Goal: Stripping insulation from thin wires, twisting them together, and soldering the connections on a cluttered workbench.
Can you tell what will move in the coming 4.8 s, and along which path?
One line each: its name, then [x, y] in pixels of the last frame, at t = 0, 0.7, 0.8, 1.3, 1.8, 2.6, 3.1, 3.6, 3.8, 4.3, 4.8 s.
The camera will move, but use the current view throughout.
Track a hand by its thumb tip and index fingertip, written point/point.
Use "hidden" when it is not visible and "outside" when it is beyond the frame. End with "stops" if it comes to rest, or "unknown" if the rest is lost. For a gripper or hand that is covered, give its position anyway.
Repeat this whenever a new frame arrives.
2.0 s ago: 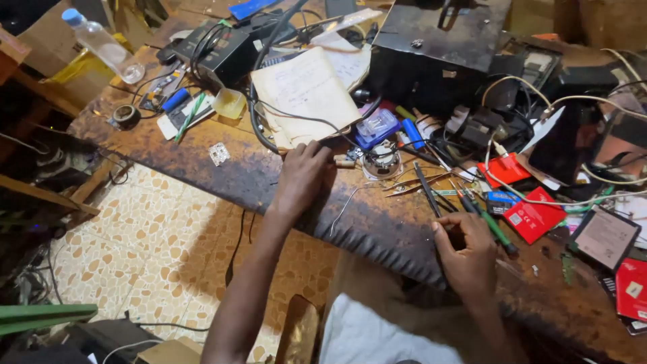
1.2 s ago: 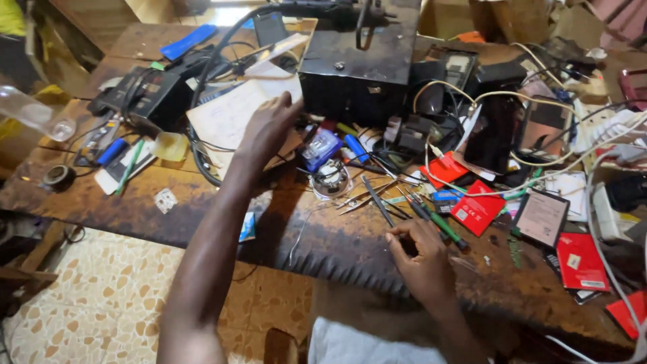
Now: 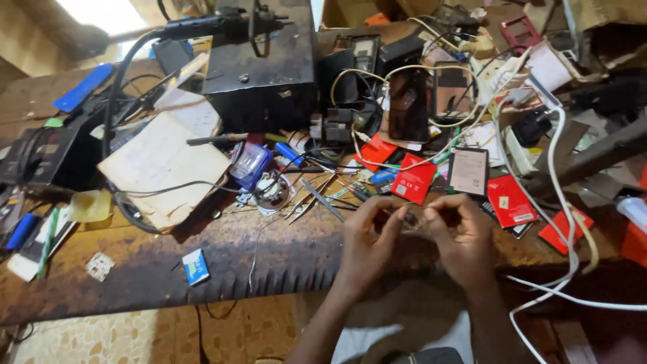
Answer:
small circuit board with thin wires: [411, 218] [438, 171] [443, 174] [456, 186] [453, 183] [459, 185] [453, 178] [450, 176] stops
cream USB cable: [414, 166] [432, 152] [423, 154] [437, 151] [434, 159] [434, 197] [451, 189] [432, 195] stops
left hand: [407, 209]/[405, 205] [431, 148]/[429, 147] [418, 144]/[415, 139] [429, 152]/[433, 144] [435, 155]/[437, 153] [443, 159]/[450, 147] [451, 166]/[456, 168] [449, 165]/[445, 165] [453, 174]/[447, 165] [444, 172]/[444, 162] [440, 168]/[436, 159]
right hand: [430, 209]/[431, 207] [444, 167]/[446, 165] [453, 165]/[454, 165] [462, 171]/[463, 171] [459, 185]/[460, 186] [468, 182]/[474, 183] [457, 183]/[461, 185] [493, 190]/[502, 183] [483, 178]/[498, 165] [467, 165]/[477, 149] [459, 191]/[457, 185]

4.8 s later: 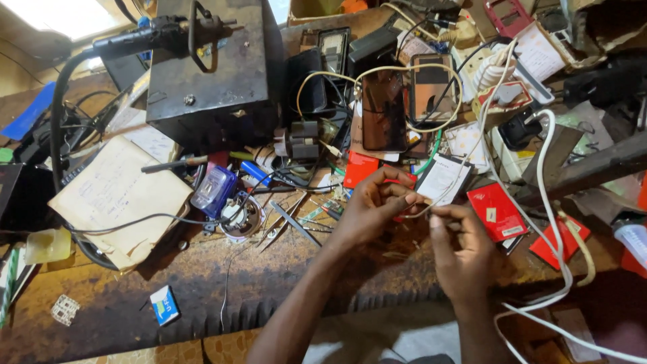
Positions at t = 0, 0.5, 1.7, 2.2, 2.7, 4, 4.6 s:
red phone battery: [396, 180] [396, 180] [385, 186] [400, 251] [419, 335] [353, 253] [355, 249]
small circuit board with thin wires: [425, 207] [413, 204] [433, 216] [424, 211] [419, 215] [374, 234] [372, 232]
left hand: [414, 198]/[410, 185] [413, 194]/[418, 178] [399, 196]/[392, 184] unknown
right hand: [438, 220]/[436, 212] [419, 208]/[434, 196] [438, 215]/[441, 210] [435, 216]/[438, 210] [432, 220]/[434, 213] [375, 241]/[379, 251] [374, 240]/[380, 249]

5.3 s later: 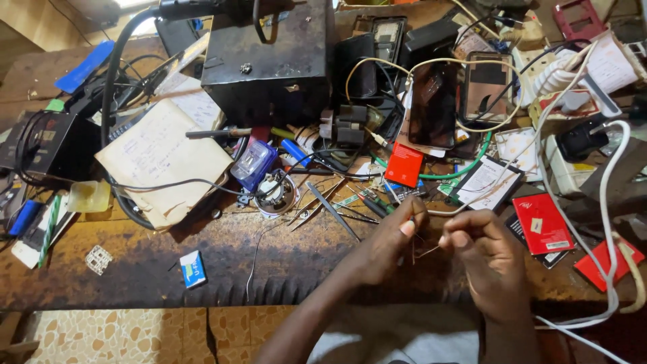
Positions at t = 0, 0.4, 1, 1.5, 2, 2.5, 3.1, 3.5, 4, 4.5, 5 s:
red phone battery: [412, 241] [403, 242] [421, 241] [425, 250] [425, 244] [427, 242] [418, 230] [394, 247] stops
small circuit board with thin wires: [430, 249] [425, 232] [449, 241] [437, 246] [436, 242] [436, 244] [429, 237] [421, 235] [415, 231] [414, 236] [414, 230]
left hand: [411, 220]/[416, 231] [407, 214]/[410, 227] [429, 246]/[420, 237] [431, 250]/[424, 238] [434, 250]/[420, 237] [438, 252]/[421, 237] [418, 222]/[424, 235] [405, 221]/[415, 233] [410, 219]/[440, 213] [415, 221]/[441, 215] [408, 217]/[426, 220]
right hand: [455, 233]/[451, 228] [437, 239]/[433, 221] [458, 250]/[464, 250] [444, 252]/[447, 248] [445, 248]/[446, 242] [440, 252]/[443, 244] [438, 240]/[438, 235] [429, 230]/[427, 225] [424, 223]/[419, 218] [423, 223]/[420, 217] [420, 234]/[421, 223]

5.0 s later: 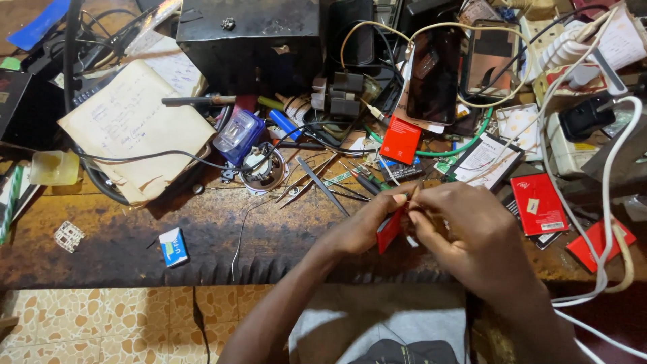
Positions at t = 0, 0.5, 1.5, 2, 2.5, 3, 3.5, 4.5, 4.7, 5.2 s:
red phone battery: [390, 229] [389, 226] [390, 225] [390, 222] [378, 202] [389, 208] [384, 210] [281, 216] [311, 221] [311, 221]
small circuit board with thin wires: [411, 210] [416, 206] [420, 206] [420, 206] [427, 258] [424, 216] [431, 212] [413, 241] [405, 235] [410, 228]
left hand: [405, 197]/[423, 201] [405, 194]/[418, 213] [411, 195]/[430, 211] [403, 196]/[423, 217] [389, 180]/[401, 211] [397, 193]/[404, 212] [421, 223]/[416, 219] [353, 214]/[343, 210] [390, 230]/[390, 207] [406, 224]/[407, 222]
right hand: [417, 215]/[420, 203] [418, 206]/[420, 202] [418, 204]/[420, 202] [422, 206]/[423, 204] [437, 257]/[435, 253] [431, 215]/[432, 215] [438, 214]/[439, 210] [423, 230]/[419, 224] [416, 228]/[413, 224] [422, 232]/[422, 222]

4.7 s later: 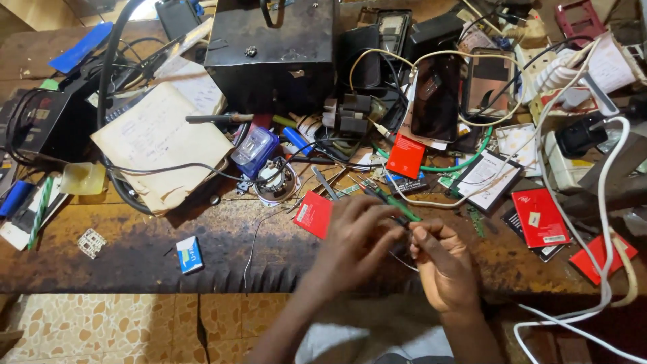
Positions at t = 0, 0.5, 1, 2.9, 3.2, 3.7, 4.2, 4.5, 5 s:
soldering iron with translucent handle: hidden hidden hidden [551, 325] [486, 301] [469, 301] stops
small circuit board with thin wires: [409, 239] [414, 229] [420, 224] [399, 261] [402, 251] [401, 245] stops
left hand: [395, 231]/[395, 209] [410, 222]/[411, 222] [424, 233]/[413, 222] [390, 242]/[387, 252] stops
right hand: [420, 232]/[417, 228] [425, 235]/[426, 225] [433, 234]/[426, 223] [541, 312]/[496, 319] [478, 305]/[488, 295] [462, 307]/[474, 294] stops

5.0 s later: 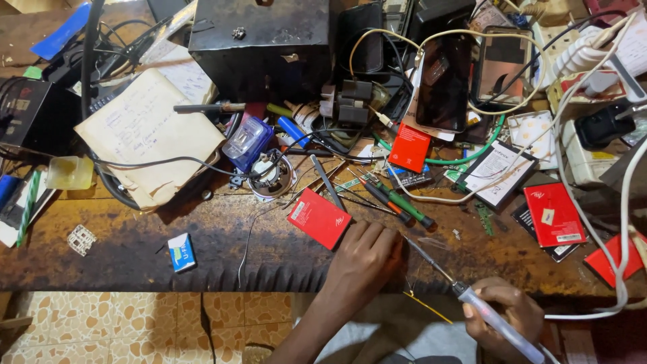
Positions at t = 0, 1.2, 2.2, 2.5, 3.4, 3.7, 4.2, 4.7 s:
soldering iron with translucent handle: [474, 300] [476, 299] [475, 298] [491, 301] [485, 293] [469, 279] [504, 300] [490, 310]
small circuit board with thin wires: [402, 241] [402, 241] [402, 240] [402, 241] [405, 250] [396, 255] [416, 255] [414, 256]
left hand: [395, 238]/[389, 249] [394, 236]/[388, 251] [394, 238]/[389, 247] [394, 241]/[389, 242] [391, 233]/[400, 221] [400, 238]/[399, 219] [415, 251]/[403, 246] [410, 251]/[403, 251]
right hand: [468, 305]/[480, 295] [466, 301]/[480, 294] [467, 299]/[475, 295] [485, 308]/[498, 289] [469, 302]/[469, 291] [451, 287]/[450, 277] [497, 310]/[513, 285] [485, 313]/[491, 296]

